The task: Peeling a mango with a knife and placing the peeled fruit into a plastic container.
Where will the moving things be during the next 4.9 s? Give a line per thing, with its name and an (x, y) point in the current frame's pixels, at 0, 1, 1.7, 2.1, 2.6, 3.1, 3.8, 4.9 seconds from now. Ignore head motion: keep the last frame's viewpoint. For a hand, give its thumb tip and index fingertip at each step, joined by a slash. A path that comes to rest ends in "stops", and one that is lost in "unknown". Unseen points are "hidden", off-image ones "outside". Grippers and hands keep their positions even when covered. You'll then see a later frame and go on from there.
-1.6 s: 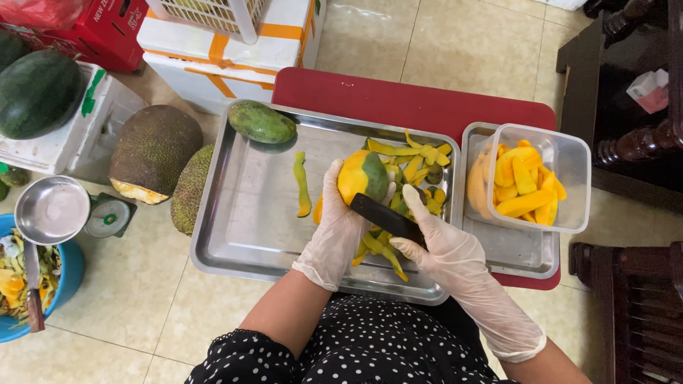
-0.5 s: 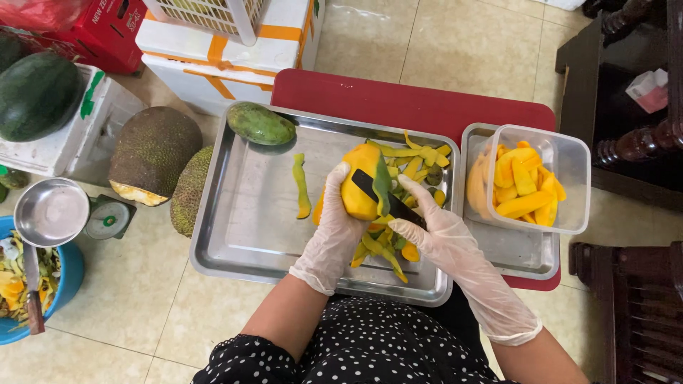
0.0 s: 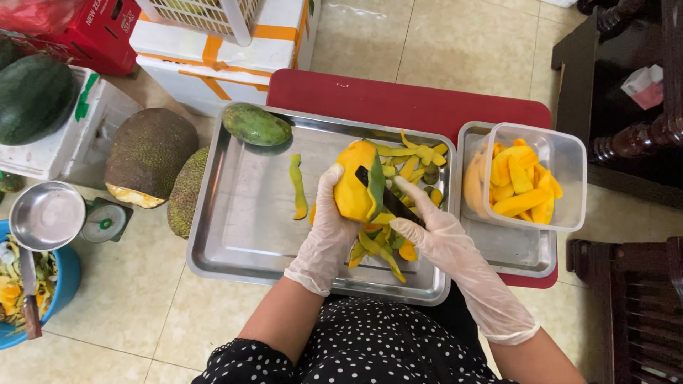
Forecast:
partly peeled mango: (359, 182) (371, 187) (388, 209) (374, 171) (374, 157) (374, 156) (382, 163) (388, 172)
black-bladed knife: (393, 202) (400, 175) (424, 197) (422, 257) (411, 211) (409, 202) (405, 184) (399, 166)
left hand: (342, 161)/(357, 160) (358, 163)/(373, 163) (383, 187)/(403, 188) (359, 155)/(372, 151) (360, 129)/(380, 137) (354, 130)/(376, 142) (371, 138)/(385, 148) (373, 139)/(384, 148)
right hand: (389, 215)/(396, 174) (397, 187)/(398, 159) (418, 170)/(399, 185) (412, 249)/(398, 233) (414, 235)/(434, 168) (416, 225)/(430, 166) (411, 206)/(415, 148) (399, 185)/(412, 156)

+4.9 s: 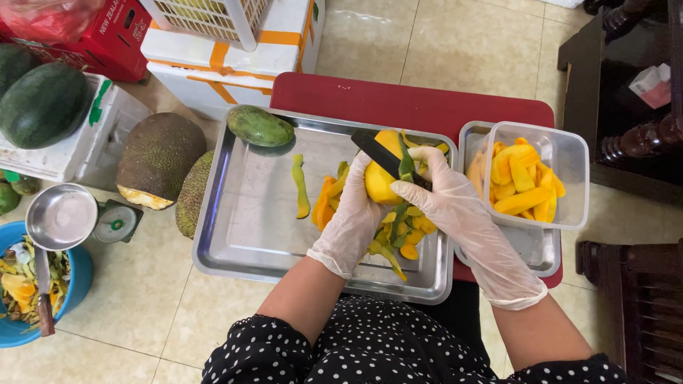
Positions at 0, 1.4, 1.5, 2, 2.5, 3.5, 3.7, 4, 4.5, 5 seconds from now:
partly peeled mango: (386, 171) (386, 183) (384, 182) (398, 194) (370, 177) (363, 168) (363, 168) (368, 171) (381, 177) (386, 184)
black-bladed knife: (396, 164) (417, 168) (419, 171) (446, 177) (417, 230) (398, 225) (400, 221) (399, 218) (391, 196) (389, 178)
left hand: (371, 138)/(382, 147) (377, 154)/(394, 159) (374, 153)/(393, 159) (387, 162)/(411, 170) (355, 151)/(369, 158) (346, 142)/(372, 156) (348, 143)/(375, 158) (352, 148)/(382, 165) (367, 149)/(384, 159) (382, 142)/(392, 154)
right hand: (395, 183)/(408, 154) (411, 187)/(420, 145) (413, 185)/(422, 144) (433, 167)/(431, 138) (412, 243)/(419, 213) (402, 249)/(416, 181) (409, 248)/(419, 184) (412, 241)/(414, 187) (400, 221)/(402, 164) (390, 198)/(399, 149)

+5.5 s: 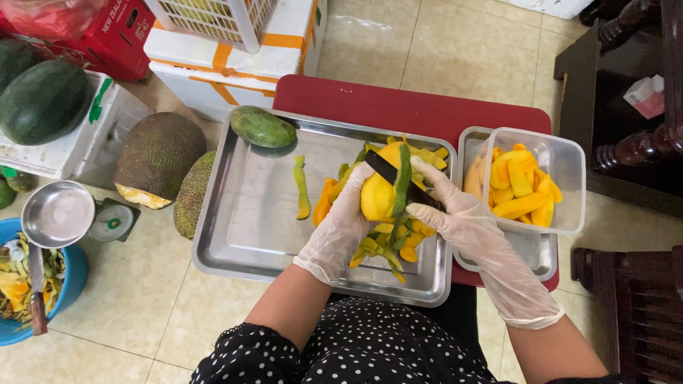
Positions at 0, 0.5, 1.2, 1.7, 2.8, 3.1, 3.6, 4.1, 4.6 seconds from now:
partly peeled mango: (385, 187) (387, 199) (388, 208) (367, 184) (380, 186) (368, 177) (382, 205) (372, 196) (353, 181)
black-bladed knife: (406, 183) (407, 177) (410, 162) (444, 171) (415, 171) (426, 178) (421, 187) (422, 206) (460, 214)
left hand: (378, 158)/(385, 167) (392, 164)/(399, 167) (396, 180)/(406, 176) (358, 163)/(362, 167) (373, 161)/(382, 171) (356, 151)/(367, 161) (374, 176)/(402, 183) (361, 172)/(389, 173) (335, 163)/(363, 168)
right hand: (402, 203)/(411, 155) (401, 199)/(410, 152) (400, 185)/(405, 153) (443, 195)/(460, 145) (413, 195)/(425, 150) (434, 209)/(444, 151) (423, 210)/(434, 157) (422, 222)/(432, 162) (460, 227)/(472, 174)

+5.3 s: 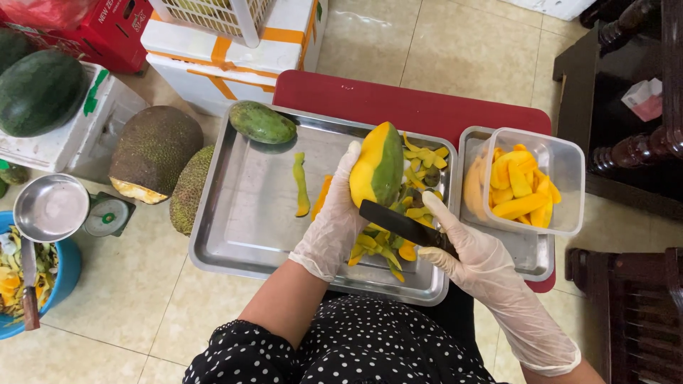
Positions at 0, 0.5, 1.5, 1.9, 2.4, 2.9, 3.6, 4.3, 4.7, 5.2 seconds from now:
partly peeled mango: (377, 166) (374, 168) (399, 170) (398, 166) (396, 173) (396, 176) (403, 199) (382, 213) (356, 174) (368, 170)
black-bladed knife: (410, 228) (411, 229) (397, 186) (422, 188) (425, 180) (426, 171) (422, 151) (425, 179) (425, 242) (410, 215)
left hand: (359, 141)/(385, 152) (357, 142)/(386, 155) (395, 140)/(408, 151) (394, 138)/(405, 150) (385, 141)/(394, 149) (398, 145)/(405, 151) (411, 173)/(421, 166) (372, 185)/(411, 194) (338, 151)/(377, 157) (350, 151)/(389, 153)
right hand: (425, 254)/(431, 200) (427, 257)/(434, 202) (415, 212)/(418, 160) (434, 217)/(440, 165) (429, 201)/(435, 155) (431, 191)/(442, 148) (427, 179)/(427, 147) (417, 198)/(432, 173) (444, 257)/(429, 230) (423, 239)/(425, 188)

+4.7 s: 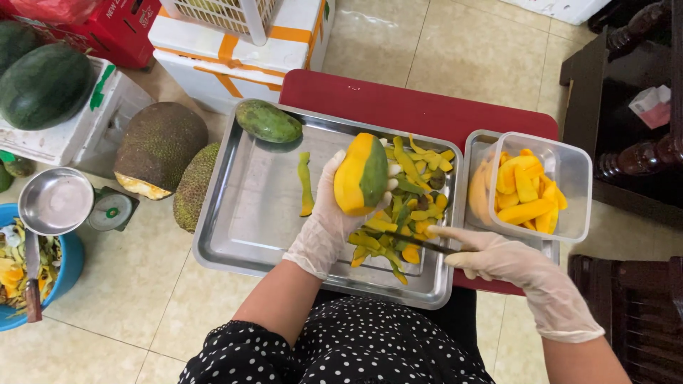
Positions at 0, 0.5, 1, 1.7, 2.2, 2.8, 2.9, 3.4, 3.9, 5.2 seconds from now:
partly peeled mango: (361, 175) (373, 172) (379, 170) (390, 186) (380, 172) (388, 184) (388, 186) (390, 195) (382, 188) (357, 191)
black-bladed knife: (429, 245) (414, 217) (401, 202) (422, 168) (415, 200) (403, 168) (401, 162) (412, 157) (416, 183) (424, 178)
left hand: (343, 151)/(383, 159) (355, 152)/(394, 155) (360, 151)/(399, 147) (380, 156)/(399, 162) (369, 148)/(391, 152) (380, 151)/(392, 153) (383, 157)/(392, 158) (388, 163)/(400, 165) (372, 164)/(390, 160) (337, 174)/(383, 172)
right hand: (447, 261)/(432, 233) (427, 243)/(431, 191) (414, 228)/(422, 173) (422, 188)/(427, 150) (423, 224)/(430, 176) (408, 185)/(416, 147) (405, 183)/(413, 144) (417, 184)/(423, 144) (414, 208)/(423, 160) (424, 204)/(435, 150)

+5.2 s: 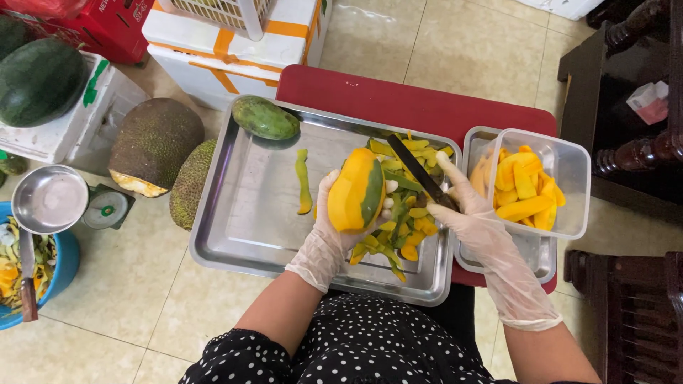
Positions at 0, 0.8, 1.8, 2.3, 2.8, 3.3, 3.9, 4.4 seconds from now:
partly peeled mango: (356, 191) (368, 171) (378, 176) (379, 180) (386, 189) (385, 192) (387, 205) (371, 173)
black-bladed knife: (424, 177) (388, 219) (402, 218) (405, 198) (404, 186) (409, 180) (413, 175) (419, 204)
left hand: (336, 173)/(382, 171) (341, 152)/(396, 150) (373, 154)/(384, 124) (380, 157)/(388, 129) (384, 164)/(394, 127) (394, 159)/(407, 141) (393, 176)/(417, 157) (365, 146)/(386, 147)
right hand: (424, 204)/(435, 149) (400, 245)/(406, 195) (417, 246)/(430, 185) (418, 225)/(428, 172) (412, 206)/(421, 158) (418, 204)/(430, 159) (423, 196)/(431, 153) (424, 223)/(432, 176)

